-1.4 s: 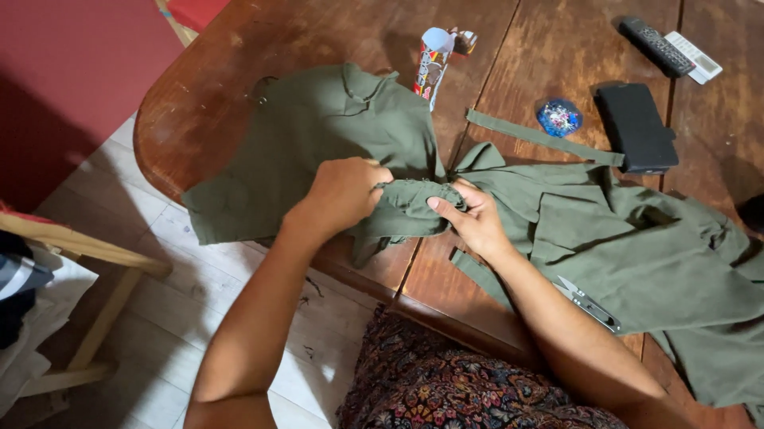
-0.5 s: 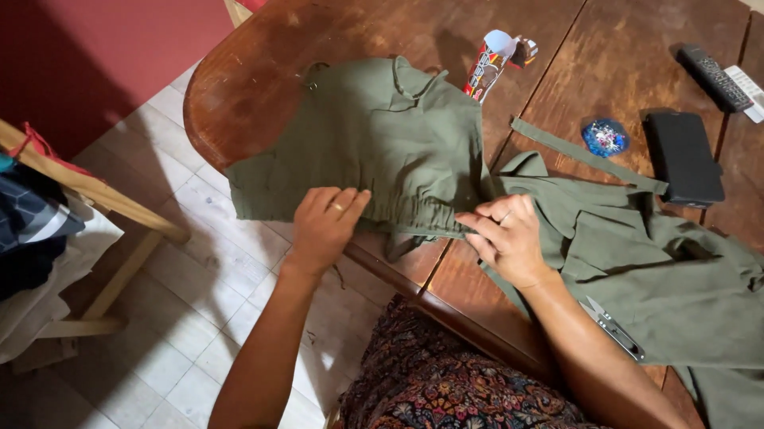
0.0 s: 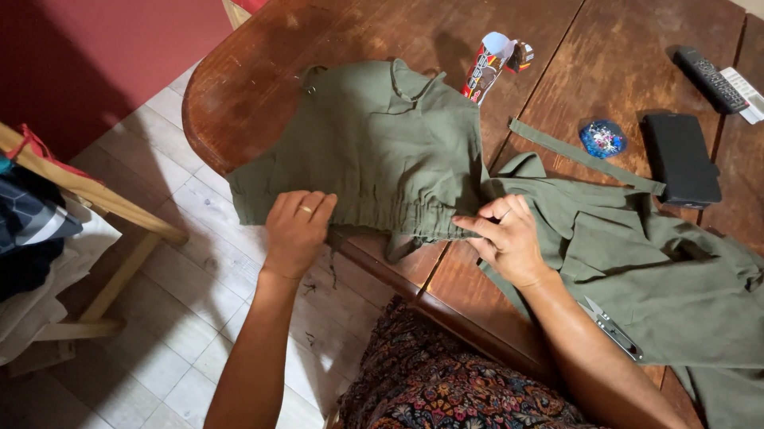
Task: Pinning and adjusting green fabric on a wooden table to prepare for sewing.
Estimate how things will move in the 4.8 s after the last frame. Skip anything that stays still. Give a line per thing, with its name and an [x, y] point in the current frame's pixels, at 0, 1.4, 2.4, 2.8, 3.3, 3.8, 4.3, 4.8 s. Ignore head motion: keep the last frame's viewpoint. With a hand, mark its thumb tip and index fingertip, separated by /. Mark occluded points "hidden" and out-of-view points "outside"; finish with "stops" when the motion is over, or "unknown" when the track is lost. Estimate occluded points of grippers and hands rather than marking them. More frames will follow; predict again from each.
small green fabric top with gathered hem: [368, 153] [370, 154] [368, 153] [368, 145] [371, 148] [399, 168] [365, 140] [361, 138]
left hand: [328, 200]/[333, 198] [268, 208]/[273, 203] [231, 175]/[228, 150] [222, 130]/[224, 109] [253, 127]/[253, 107] [233, 137]/[243, 131] [211, 135]/[200, 122] [214, 134]/[207, 122]
right hand: [465, 232]/[460, 222] [489, 204]/[496, 198] [471, 212]/[475, 204] [472, 227]/[467, 217] [479, 223]/[478, 212] [475, 215]/[480, 213] [463, 228]/[456, 227] [463, 230]/[457, 226]

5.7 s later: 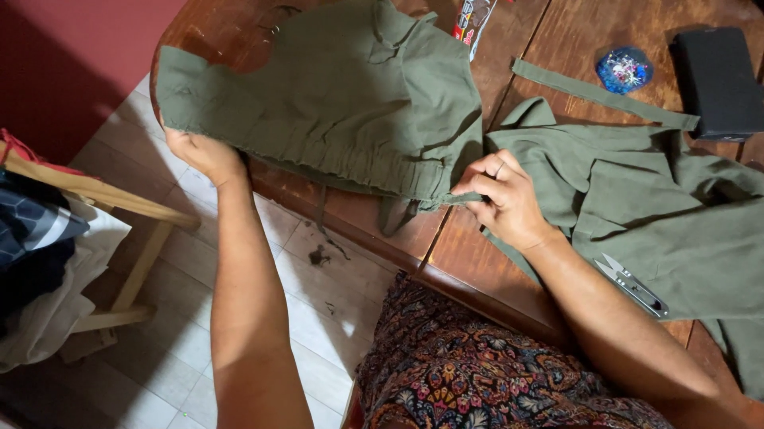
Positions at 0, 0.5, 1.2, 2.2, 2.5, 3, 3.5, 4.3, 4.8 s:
small green fabric top with gathered hem: [341, 101] [345, 102] [347, 99] [347, 102] [344, 100] [321, 102] stops
left hand: [186, 117]/[188, 106] [186, 114]/[197, 105] [187, 110]/[200, 95] [188, 113]/[193, 88] [188, 104]/[192, 87] [142, 99]/[124, 99] [208, 168]/[223, 162] [351, 186]/[353, 192] [340, 160]/[344, 162]
right hand: [462, 197]/[456, 193] [460, 197]/[457, 193] [463, 196]/[458, 191] [461, 195]/[457, 191] [463, 183]/[459, 184] [392, 234]/[403, 226] [401, 247]/[401, 231] [397, 255]/[397, 236] [396, 254]/[397, 235]

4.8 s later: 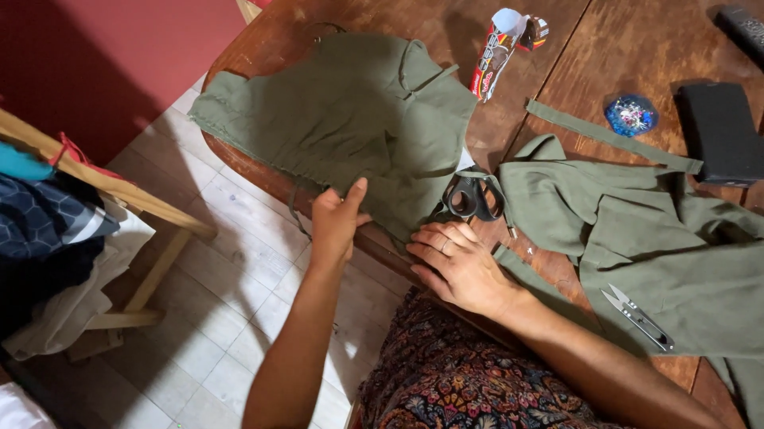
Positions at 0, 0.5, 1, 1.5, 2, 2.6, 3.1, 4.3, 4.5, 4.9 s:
left hand: [363, 179]/[365, 181] [341, 166]/[339, 176] [387, 219]/[360, 177] [363, 182]/[352, 167] [363, 168]/[344, 167] [373, 211]/[366, 220] [364, 185]/[352, 175] stops
right hand: [409, 265]/[411, 248] [406, 267]/[409, 247] [405, 266]/[408, 245] [404, 266]/[407, 245] [391, 247]/[388, 219] [395, 242]/[387, 219] [401, 242]/[392, 220] [391, 237]/[373, 199] stops

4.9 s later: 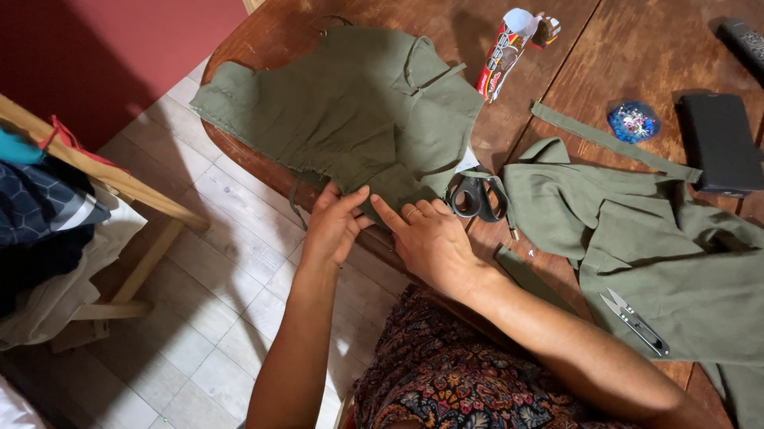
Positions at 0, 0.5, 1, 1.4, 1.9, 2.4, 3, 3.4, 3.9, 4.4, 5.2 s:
left hand: [370, 187]/[359, 172] [370, 188]/[358, 174] [384, 191]/[367, 190] [370, 168]/[368, 178] [363, 155]/[355, 165] [354, 171]/[329, 192] [351, 185]/[319, 168] [339, 188]/[315, 173] [353, 167]/[340, 142] [342, 152]/[331, 143] [355, 211]/[361, 177]
right hand: [396, 235]/[376, 198] [398, 237]/[387, 192] [406, 232]/[394, 218] [408, 231]/[394, 219] [407, 231]/[392, 217] [402, 224]/[384, 212] [399, 218]/[358, 194] [401, 219]/[358, 195] [398, 224]/[357, 201] [398, 221]/[353, 199] [407, 217]/[390, 194]

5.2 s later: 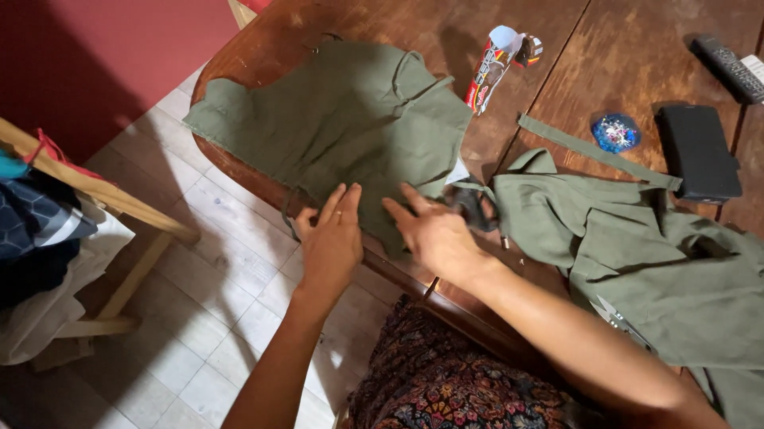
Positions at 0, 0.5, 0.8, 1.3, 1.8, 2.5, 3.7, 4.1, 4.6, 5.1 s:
small green fabric top with gathered hem: [344, 131] [343, 132] [341, 131] [344, 131] [340, 124] [344, 111] stops
left hand: [350, 220]/[356, 186] [376, 219]/[349, 177] [381, 230]/[331, 173] [331, 214]/[331, 169] [334, 199]/[341, 173] [368, 157]/[371, 156] [394, 181]/[406, 142] [398, 164]/[398, 147] [392, 157]/[395, 141] [394, 156]/[398, 138]
right hand: [402, 226]/[385, 202] [404, 230]/[398, 219] [404, 227]/[398, 219] [402, 228]/[395, 219] [356, 231]/[362, 201] [423, 175]/[421, 160] [439, 168]/[440, 157] [438, 166]/[438, 150] [441, 159]/[443, 145] [438, 164]/[439, 142]

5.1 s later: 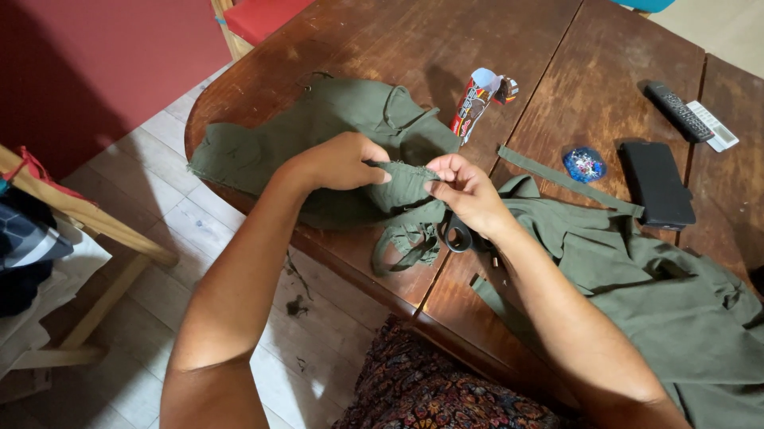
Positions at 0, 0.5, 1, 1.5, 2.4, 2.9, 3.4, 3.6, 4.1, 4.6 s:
small green fabric top with gathered hem: [334, 138] [335, 138] [365, 159] [367, 152] [489, 189] [459, 172] [396, 162] [395, 158] [365, 150] [422, 164]
large crumpled green garment: [639, 290] [639, 290] [639, 290] [639, 290] [639, 290] [639, 290] [639, 290] outside outside outside
metal thread snips: [588, 335] [588, 335] [588, 335] [588, 335] outside outside hidden hidden hidden outside
left hand: [383, 179]/[387, 163] [372, 183]/[380, 170] [301, 150]/[307, 133] [317, 163]/[309, 163] [538, 293]/[534, 284] [501, 261]/[507, 254] [453, 258]/[453, 214] [443, 247]/[444, 207] [411, 204]/[413, 173] [513, 219]/[516, 195]
right hand: [424, 187]/[425, 167] [425, 195]/[431, 173] [530, 231]/[523, 221] [707, 368]/[697, 345] outside outside [582, 281]/[590, 245] [543, 251]/[546, 227] [692, 199]/[693, 190] [708, 226]/[694, 209]

